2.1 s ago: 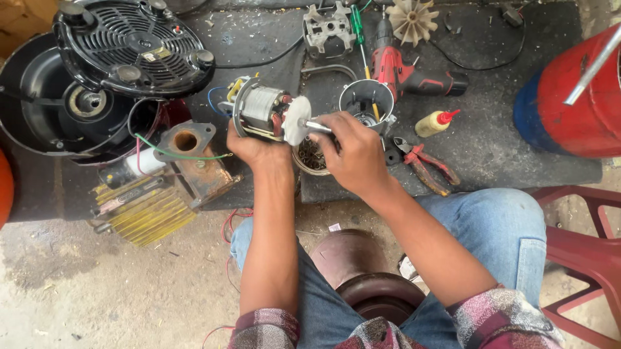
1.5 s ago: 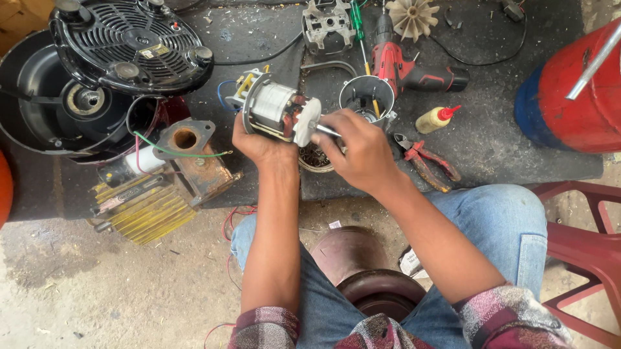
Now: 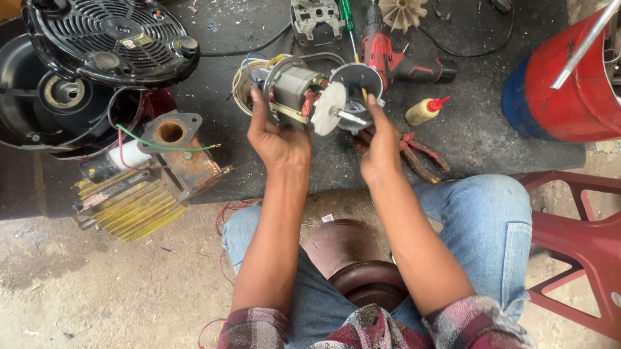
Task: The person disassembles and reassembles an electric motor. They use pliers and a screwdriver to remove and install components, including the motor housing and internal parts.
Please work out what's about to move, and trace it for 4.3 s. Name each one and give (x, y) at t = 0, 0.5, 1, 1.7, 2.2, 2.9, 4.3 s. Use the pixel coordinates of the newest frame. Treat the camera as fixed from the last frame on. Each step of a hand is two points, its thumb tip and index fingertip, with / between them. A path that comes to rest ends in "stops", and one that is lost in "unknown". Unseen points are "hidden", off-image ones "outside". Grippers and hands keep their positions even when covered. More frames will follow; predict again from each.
silver metal motor housing: (356, 89) (428, 80) (349, 95) (434, 83) (373, 100) (357, 109) (338, 134)
left hand: (251, 94)/(267, 79) (253, 90)/(267, 77) (263, 89)/(290, 74) (252, 94)/(277, 78) (252, 93)/(281, 73) (250, 93)/(281, 76) (254, 89)/(283, 74)
right hand: (373, 102)/(363, 107) (384, 128)/(468, 107) (338, 134)/(342, 145) (383, 119)/(465, 111) (354, 144)/(366, 110) (323, 137)/(310, 121) (349, 111)/(351, 110)

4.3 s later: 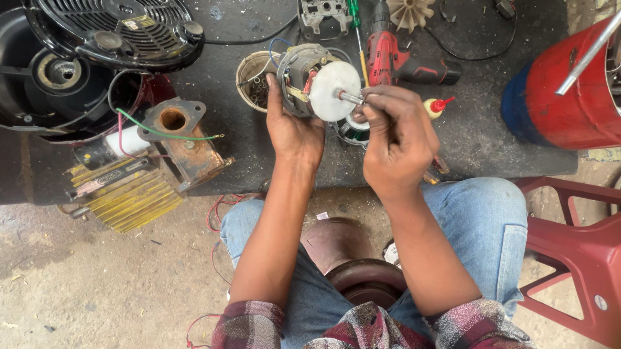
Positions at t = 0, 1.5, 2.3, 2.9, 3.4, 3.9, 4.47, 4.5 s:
electric motor core with white fan and wires: (314, 84) (313, 90) (310, 93) (330, 107) (320, 115) (316, 127) stops
silver metal motor housing: (354, 126) (354, 126) (367, 117) (409, 123) (371, 117) (345, 117) stops
left hand: (266, 78)/(295, 64) (263, 84)/(284, 70) (264, 86)/(287, 75) (304, 93)/(325, 91) (301, 109)/(327, 102) (297, 121)/(322, 113) stops
right hand: (369, 104)/(372, 102) (349, 122)/(356, 108) (355, 140)/(369, 95) (412, 165)/(471, 95) (355, 143)/(404, 90) (343, 149)/(363, 85) (340, 144)/(355, 84) (340, 144)/(354, 84)

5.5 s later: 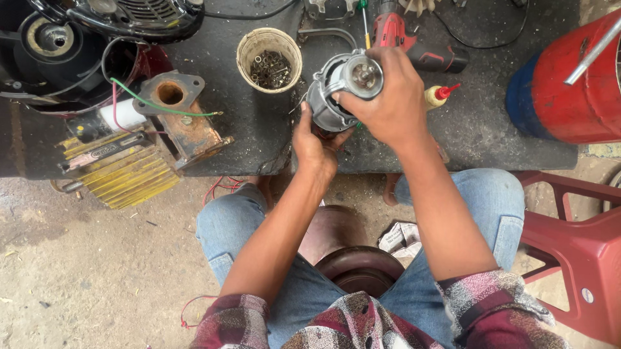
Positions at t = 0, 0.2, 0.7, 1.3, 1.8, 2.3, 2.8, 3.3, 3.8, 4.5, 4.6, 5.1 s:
silver metal motor housing: (343, 89) (340, 89) (342, 90) (344, 90) (348, 83) (343, 93) (342, 98) (329, 86) stops
red-handled cutting pliers: (409, 141) (409, 141) (409, 141) (409, 141) (409, 141) (409, 141) (409, 141) (425, 141) (354, 169) (333, 180) (349, 165) (352, 165)
left hand: (302, 103)/(323, 100) (300, 106)/(321, 101) (301, 107)/(324, 101) (302, 104)/(330, 101) (310, 103)/(306, 113) (344, 113)/(302, 86) (332, 123)/(312, 84) (317, 106)/(296, 80) (318, 106)/(296, 76) (322, 109)/(298, 77) (323, 108)/(298, 77) (326, 106)/(299, 75)
right hand: (340, 93)/(371, 55) (334, 94)/(365, 54) (332, 89)/(378, 51) (339, 99)/(374, 56) (352, 89)/(366, 41) (368, 119)/(349, 60) (414, 159)/(431, 122) (425, 159)/(426, 135) (349, 188)/(349, 164) (343, 193)/(345, 163) (344, 191)/(347, 162) (353, 183)/(354, 158)

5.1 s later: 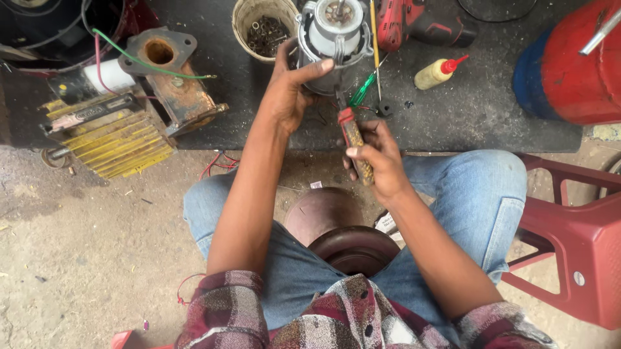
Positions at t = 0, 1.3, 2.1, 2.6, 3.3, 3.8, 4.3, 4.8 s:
electric motor core with white fan and wires: hidden hidden hidden hidden hidden hidden (301, 76) (285, 84)
silver metal motor housing: (334, 43) (337, 40) (340, 47) (341, 52) (348, 57) (354, 52) (338, 75) (335, 84)
red-handled cutting pliers: (352, 134) (393, 19) (404, 15) (393, 21) (402, 29) (512, 88) (476, 98) (448, 106)
left hand: (327, 68)/(299, 36) (329, 64)/(301, 35) (332, 76)/(308, 39) (334, 83)/(313, 41) (340, 86)/(318, 41) (347, 80)/(321, 36) (345, 103)/(294, 47) (346, 111)/(303, 48)
right hand: (353, 153)/(354, 128) (433, 34)/(422, 11) (443, 30)/(440, 13) (428, 30)/(433, 15) (434, 53)/(433, 24) (450, 114)/(491, 97) (411, 109)/(449, 75) (355, 91)/(355, 66)

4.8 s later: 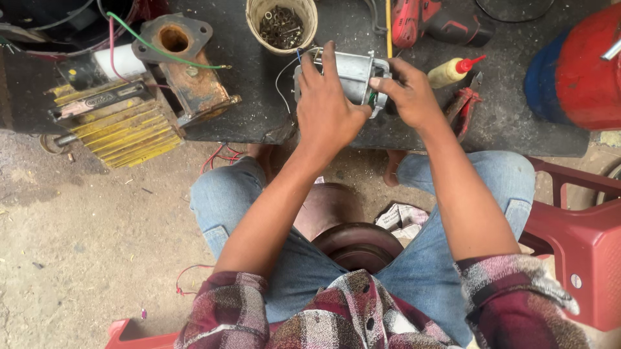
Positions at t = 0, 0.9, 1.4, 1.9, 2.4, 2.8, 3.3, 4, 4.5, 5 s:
electric motor core with white fan and wires: (303, 78) (301, 76) (310, 71) (320, 65) (323, 66) (315, 65) (319, 64) (322, 69) (343, 80) (345, 73)
silver metal motor housing: (354, 80) (354, 81) (362, 82) (364, 82) (366, 83) (362, 85) (366, 83) (364, 77) (376, 88) (372, 95)
left hand: (364, 108)/(325, 42) (360, 112)/(329, 39) (364, 112)/(336, 38) (374, 120)/(335, 39) (373, 117)/(337, 43) (366, 119)/(331, 45) (371, 117)/(335, 42) (359, 105)/(361, 62) (387, 137)/(392, 91) (370, 132)/(374, 93)
right hand: (373, 88)/(374, 62) (370, 98)/(393, 61) (375, 95)/(397, 64) (381, 96)/(398, 70) (401, 105)/(405, 102) (399, 99)/(401, 108) (401, 104)/(401, 97) (397, 87)/(395, 92) (396, 110)/(391, 101) (385, 129)/(380, 118)

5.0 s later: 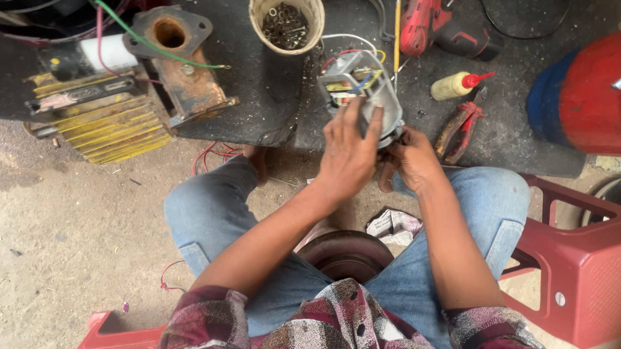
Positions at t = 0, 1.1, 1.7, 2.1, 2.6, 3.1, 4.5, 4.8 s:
electric motor core with white fan and wires: (349, 81) (341, 87) (338, 82) (336, 79) (337, 82) (340, 84) (331, 65) (331, 62)
silver metal motor housing: (376, 107) (362, 120) (360, 116) (359, 113) (362, 116) (364, 117) (359, 98) (362, 90)
left hand: (372, 145)/(379, 107) (335, 146)/(345, 111) (334, 144)/(341, 106) (332, 142)/(339, 102) (335, 144)/(343, 107) (335, 144)/(345, 110) (340, 132)/(340, 88) (349, 130)/(348, 87)
right hand: (386, 141)/(382, 129) (374, 152)/(370, 144) (375, 151)/(370, 141) (389, 129)/(381, 114) (389, 123)/(368, 108) (387, 128)/(370, 111) (401, 105)/(383, 105) (404, 103)/(393, 102)

